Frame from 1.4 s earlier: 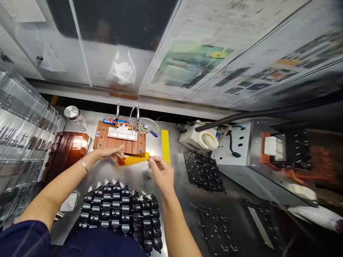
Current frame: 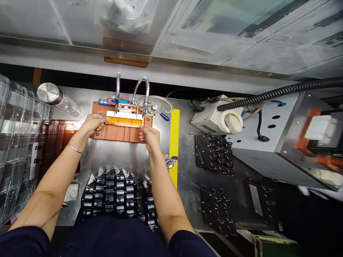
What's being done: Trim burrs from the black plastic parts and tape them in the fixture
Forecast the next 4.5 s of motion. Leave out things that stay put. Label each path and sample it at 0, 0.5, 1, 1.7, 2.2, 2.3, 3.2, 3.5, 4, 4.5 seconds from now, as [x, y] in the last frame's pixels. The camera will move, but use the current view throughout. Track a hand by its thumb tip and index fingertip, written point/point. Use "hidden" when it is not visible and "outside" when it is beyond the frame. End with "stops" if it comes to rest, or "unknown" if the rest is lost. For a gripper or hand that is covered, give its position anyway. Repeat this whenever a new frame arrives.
black plastic part: hidden [157, 203] [137, 166] [126, 121] [126, 122] [125, 123] [125, 122] [123, 119] [123, 176] hidden
blue-handled valve lever: [165, 117] [165, 117] [165, 117] [165, 118] [167, 99] [165, 104] [165, 112] [163, 109] stops
left hand: [111, 118]/[103, 121] [102, 152]/[98, 155] [118, 180]/[119, 168] [116, 132]/[123, 126] [118, 134]/[122, 126] [117, 132]/[119, 124] [114, 126]/[115, 123] [113, 125]/[105, 120] [96, 219]/[103, 225] unknown
right hand: [140, 124]/[142, 130] [158, 206]/[163, 198] [148, 190]/[149, 179] [159, 121]/[160, 116] [165, 101]/[161, 100] [158, 108]/[157, 103] [159, 110]/[164, 110] [138, 130]/[141, 122] [118, 217]/[114, 207] [106, 229]/[104, 210]

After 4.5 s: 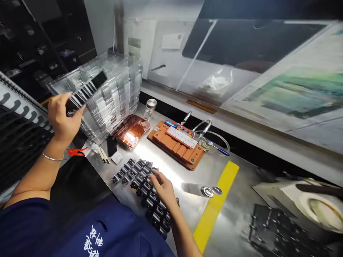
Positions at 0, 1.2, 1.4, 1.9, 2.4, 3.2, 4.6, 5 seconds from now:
amber tape strip: hidden [132, 135] [133, 135] [132, 142] [185, 152] [203, 165] [187, 138] [186, 138]
clear tape backing strip: hidden hidden hidden [139, 125] [120, 126] hidden hidden hidden
left hand: [86, 109]/[74, 96] [129, 137]/[130, 137] [130, 137]/[131, 137] [130, 139]/[130, 140] [121, 129]/[120, 130] [233, 158]/[234, 160] [174, 132]/[169, 130] [175, 133]/[169, 131]
right hand: [151, 173]/[149, 169] [128, 135]/[128, 135] [130, 136]/[129, 139] [132, 137]/[130, 137] [190, 158]/[185, 161] [204, 178]/[198, 174] [197, 149]/[198, 151] [196, 150]/[197, 152]

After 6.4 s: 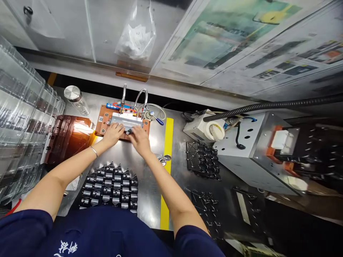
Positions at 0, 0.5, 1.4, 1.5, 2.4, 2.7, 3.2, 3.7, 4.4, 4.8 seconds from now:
amber tape strip: hidden hidden hidden hidden hidden hidden [66, 164] [58, 174] [59, 177] [66, 166]
black plastic part: [127, 123] [128, 125] [127, 122] [126, 124] outside outside outside stops
blue-handled valve lever: [160, 121] [164, 114] [161, 114] stops
left hand: [120, 132]/[125, 130] [124, 133]/[128, 127] [116, 122]/[112, 116] [115, 127]/[109, 121] unknown
right hand: [132, 135]/[131, 129] [163, 114]/[162, 115] [141, 125]/[144, 117] [136, 135]/[141, 124] [89, 186]/[89, 176] [66, 170]/[65, 157] [74, 171]/[69, 168] [53, 173]/[54, 171] [56, 176]/[60, 176] [57, 178]/[63, 173]

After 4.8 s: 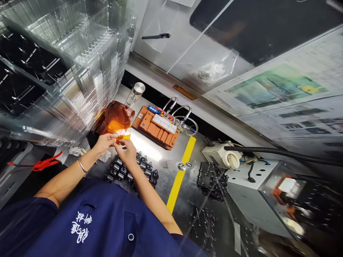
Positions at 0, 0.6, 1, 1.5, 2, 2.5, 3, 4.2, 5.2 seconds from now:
amber tape strip: [123, 138] [125, 137] [165, 149] [188, 160] [191, 153] [177, 129] [171, 125] [170, 124] hidden
black plastic part: [152, 187] [152, 187] [152, 187] [152, 187] [152, 187] [152, 187] [152, 187] [152, 186] [162, 128]
blue-handled valve lever: [192, 130] [192, 130] [192, 130] [192, 130] [197, 134] [198, 134] [198, 134] [198, 134] [195, 135]
clear tape backing strip: hidden [118, 132] [104, 131] hidden hidden hidden hidden hidden hidden
left hand: [119, 140]/[117, 137] [121, 141]/[117, 140] [103, 131]/[103, 132] [186, 138]/[185, 139] [200, 137]/[200, 140] [167, 124]/[161, 124] [161, 121]/[154, 118] [154, 123]/[152, 121] [161, 130]/[163, 129]
right hand: [115, 143]/[117, 142] [130, 142]/[127, 144] [181, 157]/[177, 157] [192, 168]/[186, 166] [192, 163]/[187, 162] [187, 136]/[184, 137] [179, 132]/[180, 135] [155, 188]/[156, 185] [195, 136]/[194, 135]

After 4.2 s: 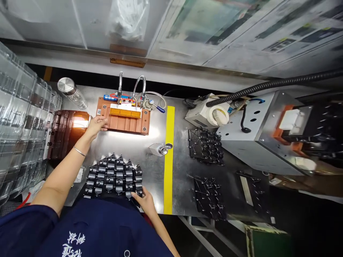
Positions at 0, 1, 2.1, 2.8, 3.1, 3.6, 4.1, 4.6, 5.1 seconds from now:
amber tape strip: hidden hidden hidden hidden hidden [67, 159] [63, 170] [67, 167] [94, 148]
black plastic part: [138, 183] [127, 116] [125, 118] [73, 163] outside outside stops
left hand: [107, 120]/[105, 119] [121, 122]/[125, 119] [113, 123]/[107, 117] [22, 213]/[16, 214] unknown
right hand: [136, 190]/[138, 184] [162, 111]/[161, 110] [134, 128]/[138, 116] [99, 204]/[96, 185] [88, 176]/[85, 167] [74, 162]/[73, 159] [67, 164]/[67, 159] [69, 167]/[69, 168] [106, 147]/[111, 147]

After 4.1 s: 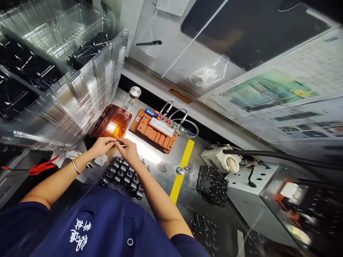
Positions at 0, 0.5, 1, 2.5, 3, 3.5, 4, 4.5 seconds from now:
amber tape strip: [114, 146] [123, 145] [145, 141] [186, 149] [169, 129] [167, 128] stops
clear tape backing strip: hidden [120, 134] [112, 136] hidden hidden hidden hidden hidden
left hand: [116, 143]/[117, 141] [121, 147]/[124, 148] [106, 131]/[107, 131] [184, 139]/[172, 145] [157, 124]/[153, 125] [155, 122]/[152, 122] [156, 122]/[153, 121] [153, 121]/[152, 122]
right hand: [116, 143]/[115, 140] [123, 146]/[120, 148] [156, 144]/[155, 147] [193, 154]/[190, 154] [178, 138]/[177, 141] [175, 136]/[177, 139] [173, 135]/[175, 139] [143, 186]/[148, 178]

